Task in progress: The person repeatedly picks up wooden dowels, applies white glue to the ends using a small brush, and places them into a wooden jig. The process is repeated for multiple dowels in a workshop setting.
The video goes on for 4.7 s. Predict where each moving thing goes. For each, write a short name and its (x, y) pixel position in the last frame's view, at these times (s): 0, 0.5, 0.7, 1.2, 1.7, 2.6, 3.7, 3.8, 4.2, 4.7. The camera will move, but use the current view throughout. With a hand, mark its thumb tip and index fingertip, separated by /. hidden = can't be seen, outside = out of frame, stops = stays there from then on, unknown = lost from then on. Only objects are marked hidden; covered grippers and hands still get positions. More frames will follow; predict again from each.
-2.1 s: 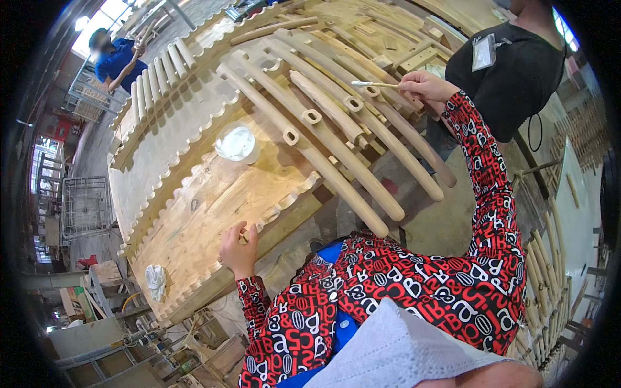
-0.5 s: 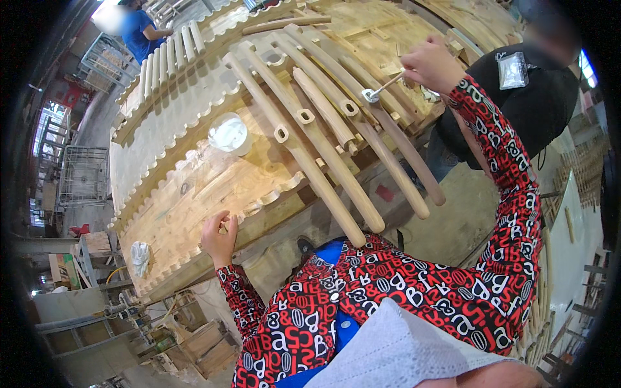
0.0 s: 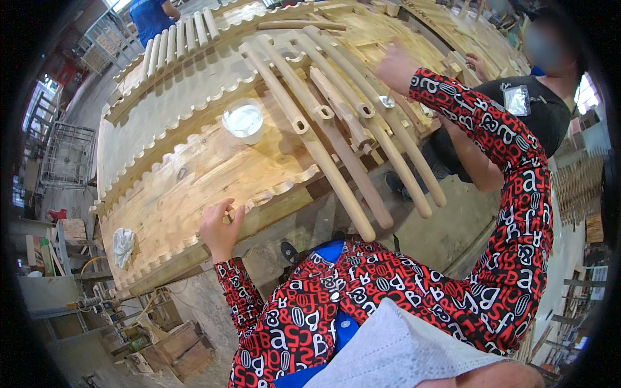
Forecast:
thin wooden glue brush: (389, 91) (370, 68) (275, 85) (258, 96) (259, 98) (387, 105) (374, 111) (373, 105) (370, 107) (362, 108)
left hand: (240, 207)/(232, 202) (247, 203)/(237, 201) (244, 204)/(234, 204) (238, 202)/(231, 206) (235, 205)/(229, 209) (231, 205)/(228, 206) (221, 205)/(219, 205) (221, 204)/(219, 205) (224, 205)/(222, 205) (231, 205)/(226, 204)
right hand: (389, 73)/(391, 76) (387, 55)/(392, 53) (298, 68)/(307, 61) (275, 88)/(285, 90) (280, 102)/(286, 105) (405, 105)/(407, 104) (389, 107)/(391, 104) (389, 107)/(391, 103) (388, 99)/(387, 98) (368, 94)/(368, 94)

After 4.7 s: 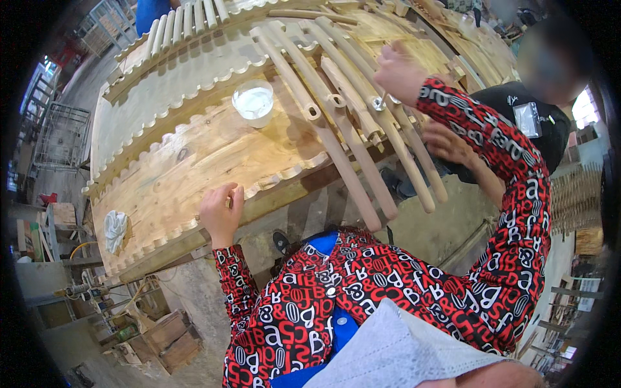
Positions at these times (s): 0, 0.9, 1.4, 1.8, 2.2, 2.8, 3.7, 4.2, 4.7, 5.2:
thin wooden glue brush: (383, 96) (400, 104) (398, 104) (397, 102) (399, 109) (412, 104) (295, 85) (291, 85) (275, 83) (366, 102)
left hand: (239, 188)/(235, 186) (244, 186)/(240, 186) (244, 186)/(241, 187) (246, 188)/(242, 188) (247, 189)/(242, 189) (253, 192)/(248, 192) (259, 193)/(253, 193) (253, 193)/(248, 192) (248, 195)/(243, 195) (245, 191)/(241, 190)
right hand: (390, 83)/(390, 82) (418, 111)/(420, 110) (415, 113)/(419, 111) (412, 111)/(415, 109) (418, 118)/(418, 115) (419, 110)/(420, 104) (315, 84)/(319, 80) (312, 94)/(318, 102) (307, 88)/(307, 103) (391, 105)/(392, 118)

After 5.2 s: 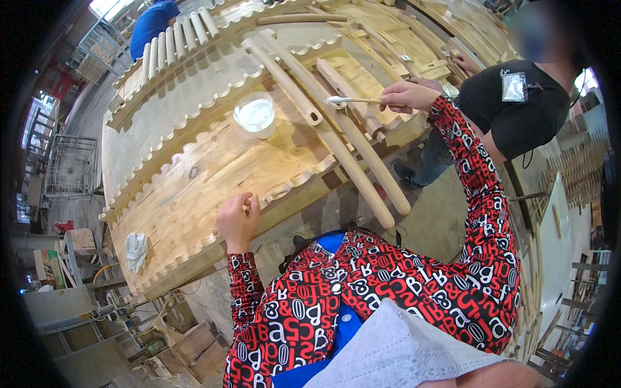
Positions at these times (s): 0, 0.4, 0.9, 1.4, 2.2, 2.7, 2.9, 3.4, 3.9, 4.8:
thin wooden glue brush: (357, 100) (355, 96) (350, 92) (351, 94) (334, 89) (347, 89) (356, 87) (285, 91) (279, 89) (267, 95)
right hand: (381, 100)/(383, 112) (375, 95)/(376, 92) (371, 91)/(372, 88) (374, 94)/(373, 90) (334, 72)/(337, 74) (360, 69)/(358, 65) (379, 78)/(379, 72) (305, 77)/(311, 75) (300, 85)/(305, 81) (293, 97)/(296, 98)

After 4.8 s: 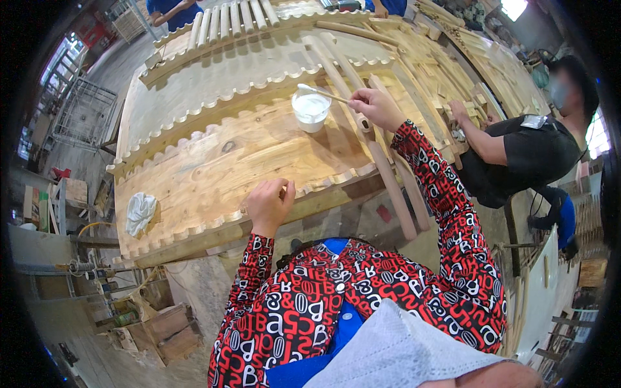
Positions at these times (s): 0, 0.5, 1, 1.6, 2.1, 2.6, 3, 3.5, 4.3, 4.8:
thin wooden glue brush: (326, 94) (374, 130) (370, 113) (366, 109) (365, 106) (358, 101) (369, 102) (357, 108) (324, 107) hidden
left hand: (292, 183)/(287, 187) (288, 180)/(284, 184) (285, 178)/(281, 182) (281, 174)/(279, 178) (379, 192)/(375, 181) (390, 179)/(385, 172) (388, 177)/(385, 171) (385, 173)/(382, 169) (343, 199)/(345, 200) (329, 214)/(330, 216)
right hand: (350, 103)/(351, 105) (401, 133)/(401, 135) (402, 113)/(402, 111) (396, 110)/(396, 108) (388, 95)/(388, 99) (366, 89)/(369, 92) (392, 101)/(395, 100) (386, 108)/(388, 105) (331, 136)/(329, 120) (323, 155)/(329, 142)

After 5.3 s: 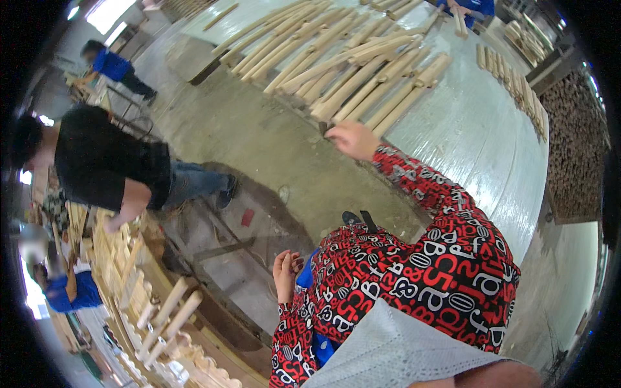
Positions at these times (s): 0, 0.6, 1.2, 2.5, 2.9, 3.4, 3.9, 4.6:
long curved wooden dowel with socket: (349, 56) (325, 58) (313, 72) (117, 233) (118, 331) (128, 380) (117, 348) (123, 343)
long curved wooden dowel with socket: hidden hidden hidden (281, 87) (128, 222) (121, 337) (115, 312) (109, 336)
short wooden rail with tenon: hidden hidden hidden (100, 270) (120, 374) outside (92, 383) (96, 361)
left hand: (288, 252)/(291, 248) (290, 235)/(287, 231) (296, 232)/(288, 227) (200, 279)/(191, 264) (179, 338)/(168, 328) (159, 373)/(150, 366) (130, 337)/(132, 331) (136, 342)/(138, 337)
right hand: (339, 143)/(330, 136) (359, 68)/(329, 54) (328, 92)/(301, 72) (292, 95)/(285, 85) (165, 202)/(153, 184) (118, 340)/(112, 330) (107, 328)/(113, 329) (125, 316)/(113, 311)

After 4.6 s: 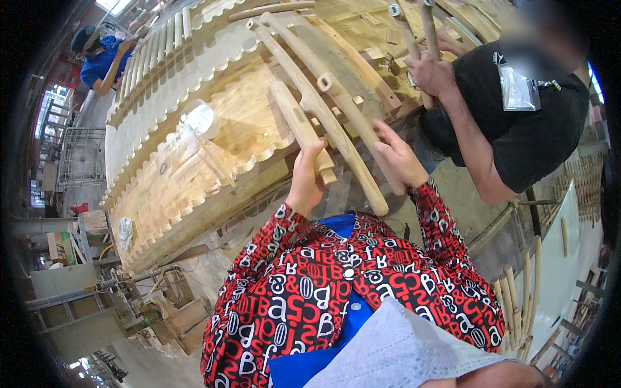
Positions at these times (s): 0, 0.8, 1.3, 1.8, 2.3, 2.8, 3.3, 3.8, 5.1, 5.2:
long curved wooden dowel with socket: (313, 105) (307, 97) (307, 98) (217, 279) stops
long curved wooden dowel with socket: (332, 87) (323, 83) (327, 86) (210, 268) stops
short wooden rail with tenon: (301, 128) (334, 72) (218, 261) stops
bundle of wooden dowels: (438, 386) (438, 386) (438, 386) (438, 386) (438, 386) (526, 240) (498, 230) (423, 267) (251, 238) (252, 240)
left hand: (320, 144)/(326, 141) (340, 151)/(346, 147) (346, 145)/(351, 144) (411, 223)/(415, 223) (405, 252)/(406, 243) (424, 258)/(423, 248) (466, 270)/(462, 235) (450, 282)/(451, 249) (218, 237)/(222, 228) (218, 242)/(218, 233)
right hand: (375, 149)/(381, 116) (376, 104)/(380, 91) (367, 143)/(354, 134) (464, 243)/(469, 236) (506, 271)/(512, 259) (532, 245)/(532, 225) (511, 260)/(516, 232) (455, 310)/(448, 246) (267, 249)/(265, 239) (285, 260)/(278, 247)

